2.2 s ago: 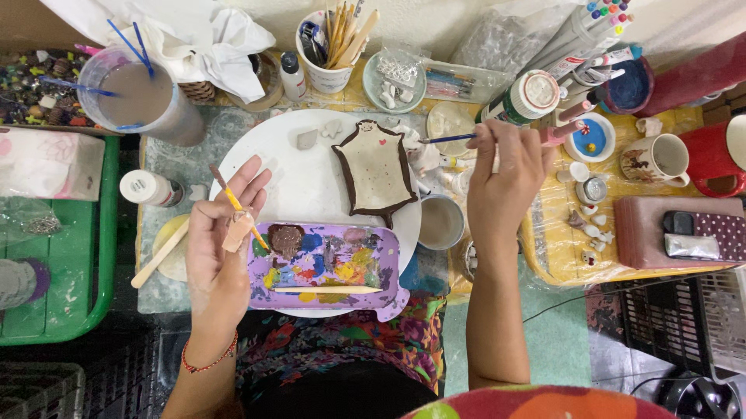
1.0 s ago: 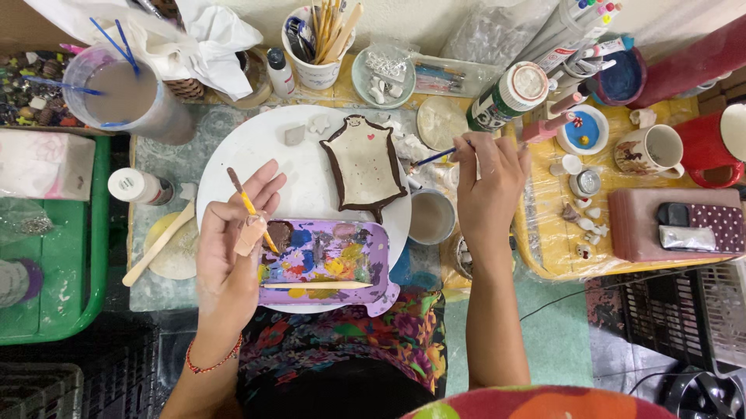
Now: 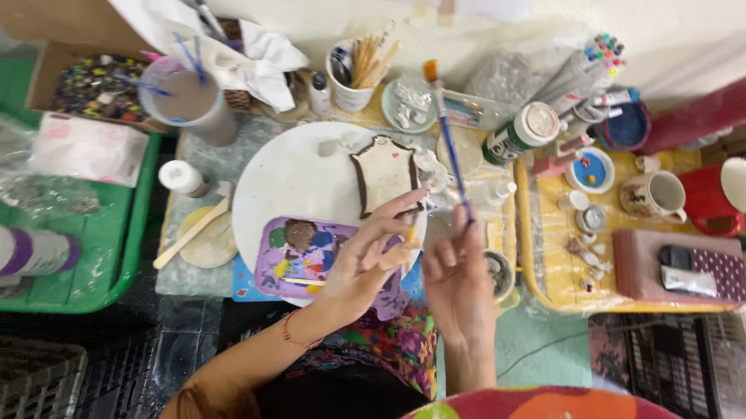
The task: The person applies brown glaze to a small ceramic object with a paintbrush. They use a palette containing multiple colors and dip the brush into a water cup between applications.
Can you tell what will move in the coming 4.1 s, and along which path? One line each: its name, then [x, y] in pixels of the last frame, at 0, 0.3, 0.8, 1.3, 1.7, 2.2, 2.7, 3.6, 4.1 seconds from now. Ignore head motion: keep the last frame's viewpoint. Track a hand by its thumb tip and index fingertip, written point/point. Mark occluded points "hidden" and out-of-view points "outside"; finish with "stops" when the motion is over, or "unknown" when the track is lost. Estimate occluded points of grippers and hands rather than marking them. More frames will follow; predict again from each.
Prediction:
blue-handled flat paintbrush: [451, 151] [380, 165] [360, 160] [369, 160] [386, 159] [386, 156] [407, 166] [409, 191] [409, 185]
thin yellow paintbrush: [411, 235] [413, 224] [383, 237] [387, 248] [395, 249] [394, 245] [406, 252] [406, 265] [394, 261]
crumpled paint-stained tissue: [434, 171] [434, 171] [433, 167] [434, 156] [459, 121] [445, 152] [443, 190] [419, 162] [426, 152]
left hand: [405, 252]/[415, 239] [404, 237]/[411, 222] [379, 250]/[386, 238] [382, 259]/[390, 254] [388, 262]/[395, 251] [391, 257]/[396, 248] [400, 264]/[406, 257] [395, 273]/[400, 267] [380, 273]/[393, 271]
right hand: [488, 234]/[469, 209] [419, 239]/[398, 217] [440, 181]/[438, 155] [439, 159]/[439, 152] [481, 151]/[491, 135] [467, 158]/[472, 137] [449, 193]/[439, 181] [430, 159]/[410, 158] [437, 140]/[413, 143]

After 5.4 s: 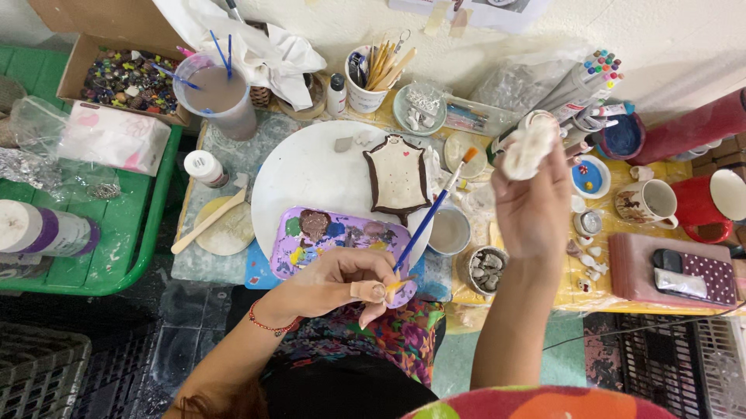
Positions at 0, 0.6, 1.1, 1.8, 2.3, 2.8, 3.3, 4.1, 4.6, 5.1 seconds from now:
blue-handled flat paintbrush: [429, 216] [425, 199] [548, 244] [526, 280] [522, 270] [524, 273] [535, 289] [529, 296] [534, 294] [519, 328]
thin yellow paintbrush: [394, 286] [395, 267] [405, 260] [401, 266] [406, 273] [405, 276] [399, 274] [406, 269] stops
crumpled paint-stained tissue: [528, 149] [445, 128] stops
left hand: [380, 293]/[387, 297] [385, 278]/[389, 290] [394, 273]/[396, 272] [392, 276]/[387, 266] [395, 280]/[393, 271] [395, 282]/[395, 271] [396, 283]/[385, 272] [393, 276]/[380, 271] [392, 276]/[380, 272] [391, 276]/[398, 261]
right hand: [538, 151]/[539, 124] [452, 191]/[470, 173] [535, 226]/[533, 221] [524, 276]/[510, 273] [528, 268]/[509, 270] [540, 270]/[519, 274] [547, 285]/[532, 284] [542, 294]/[526, 291] [553, 297]/[534, 292] [535, 334]/[532, 320]

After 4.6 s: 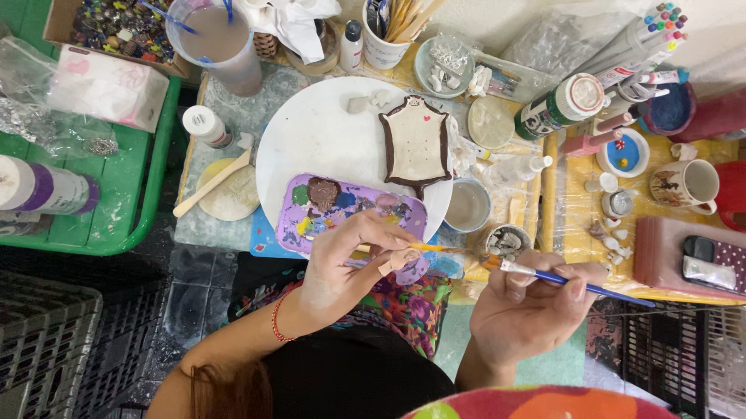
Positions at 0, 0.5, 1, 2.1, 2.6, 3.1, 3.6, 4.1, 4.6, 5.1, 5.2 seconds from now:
blue-handled flat paintbrush: [562, 280] [542, 318] [560, 303] [527, 321] [510, 323] [507, 323] [533, 319] [547, 319] [537, 312] [518, 319] [519, 319]
thin yellow paintbrush: [417, 247] [420, 242] [419, 248] [417, 249] [424, 252] [431, 258] [427, 262] [431, 263] [426, 261] [427, 251] [427, 251]
left hand: [404, 253]/[390, 249] [402, 253]/[411, 237] [404, 261]/[415, 243] [404, 254]/[404, 246] [407, 255]/[410, 250] [418, 270]/[421, 258] [414, 273]/[422, 259] [419, 272]/[430, 261] [422, 275]/[424, 256] [424, 264]/[424, 252] [424, 266]/[424, 252]
right hand: [584, 287]/[561, 278] [562, 329]/[557, 309] [577, 305]/[566, 302] [549, 353]/[555, 318] [526, 357]/[516, 318] [527, 362]/[521, 322] [558, 349]/[550, 325] [565, 325]/[555, 314] [567, 339]/[551, 315] [546, 351]/[512, 307] [550, 350]/[523, 304]

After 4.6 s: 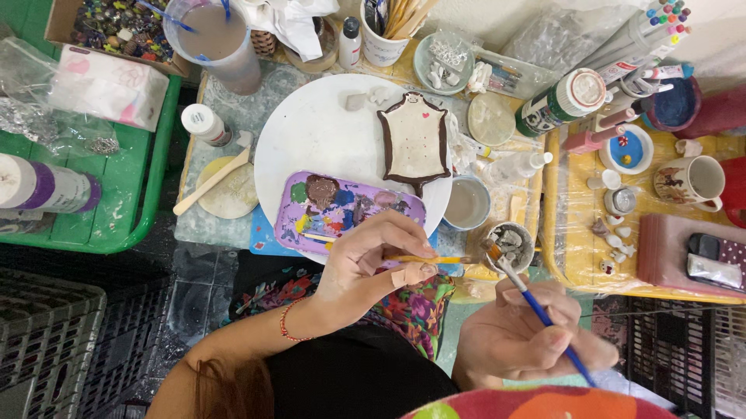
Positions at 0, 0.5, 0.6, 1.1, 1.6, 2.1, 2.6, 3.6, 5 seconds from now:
blue-handled flat paintbrush: [539, 311] [520, 318] [521, 318] [540, 316] [521, 320] [521, 319] [515, 321] [540, 321] [528, 318]
thin yellow paintbrush: [427, 260] [428, 250] [428, 249] [429, 257] [431, 256] [429, 259] [436, 262] [437, 263] [442, 260]
right hand: [569, 338]/[554, 314] [548, 351]/[514, 306] [552, 350]/[525, 303] [562, 343]/[551, 327] [548, 358]/[518, 320] [548, 356]/[535, 325] [537, 357]/[506, 305] [568, 346]/[558, 336] [555, 347]/[528, 316]

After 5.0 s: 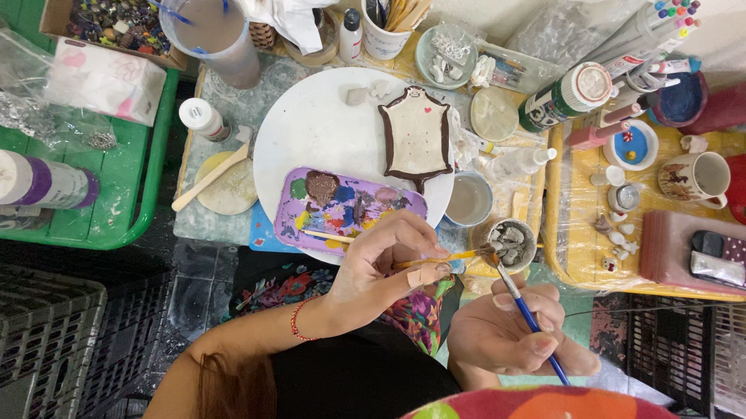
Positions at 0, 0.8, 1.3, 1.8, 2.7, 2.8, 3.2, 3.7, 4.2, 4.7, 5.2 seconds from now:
blue-handled flat paintbrush: [528, 317] [492, 269] [472, 260] [406, 267] [409, 254] [424, 252] [465, 235] [484, 219] [479, 191] [485, 227] [465, 237]
thin yellow paintbrush: [443, 258] [290, 167] [272, 181] [239, 152] [266, 91] [266, 87] [258, 131] [270, 135] stops
purple paint palette: [350, 213] [350, 213] [338, 208] [309, 177] [289, 143] [290, 140] stops
cream ceramic dish with brown rim: [416, 134] [416, 134] [416, 134] [416, 134] [416, 134] [416, 134] [416, 134] [416, 134] [403, 148] [407, 175] [396, 183]
left hand: [437, 275]/[430, 259] [286, 172]/[283, 168] [267, 186]/[264, 173] [264, 173]/[241, 139] [270, 116]/[260, 90] [264, 104]/[259, 82] [262, 160]/[250, 129] [321, 191]/[292, 140] [397, 218]/[378, 191] [416, 238]/[383, 204] [396, 239]/[372, 197]
right hand: [555, 345]/[528, 314] [485, 264]/[488, 263] [478, 261]/[479, 259] [407, 268]/[411, 261] [414, 261]/[417, 251] [436, 257]/[435, 250] [480, 252]/[473, 242] [497, 232]/[487, 223] [490, 196]/[485, 189] [498, 236]/[485, 230] [477, 241]/[467, 234]

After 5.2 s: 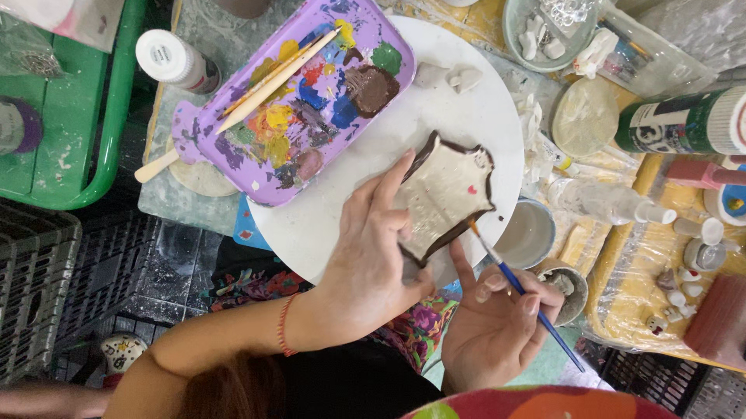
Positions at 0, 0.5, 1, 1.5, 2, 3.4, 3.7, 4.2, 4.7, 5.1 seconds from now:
blue-handled flat paintbrush: [521, 291] [503, 296] [519, 283] [514, 283] [515, 286] [520, 287] [518, 286] [514, 288] [508, 289] [515, 303]
cream ceramic dish with brown rim: [443, 198] [425, 233] [428, 225] stops
left hand: [424, 268]/[406, 222] [402, 313]/[383, 243] [420, 303]/[386, 240] [420, 299]/[387, 237] stops
right hand: [537, 305]/[525, 288] [494, 288]/[504, 287] [514, 270]/[525, 270] [495, 264]/[512, 270] [487, 260]/[507, 268] [494, 261]/[516, 265] [492, 258]/[511, 265] [489, 262]/[503, 262] [487, 265]/[502, 259] [501, 275]/[512, 269]

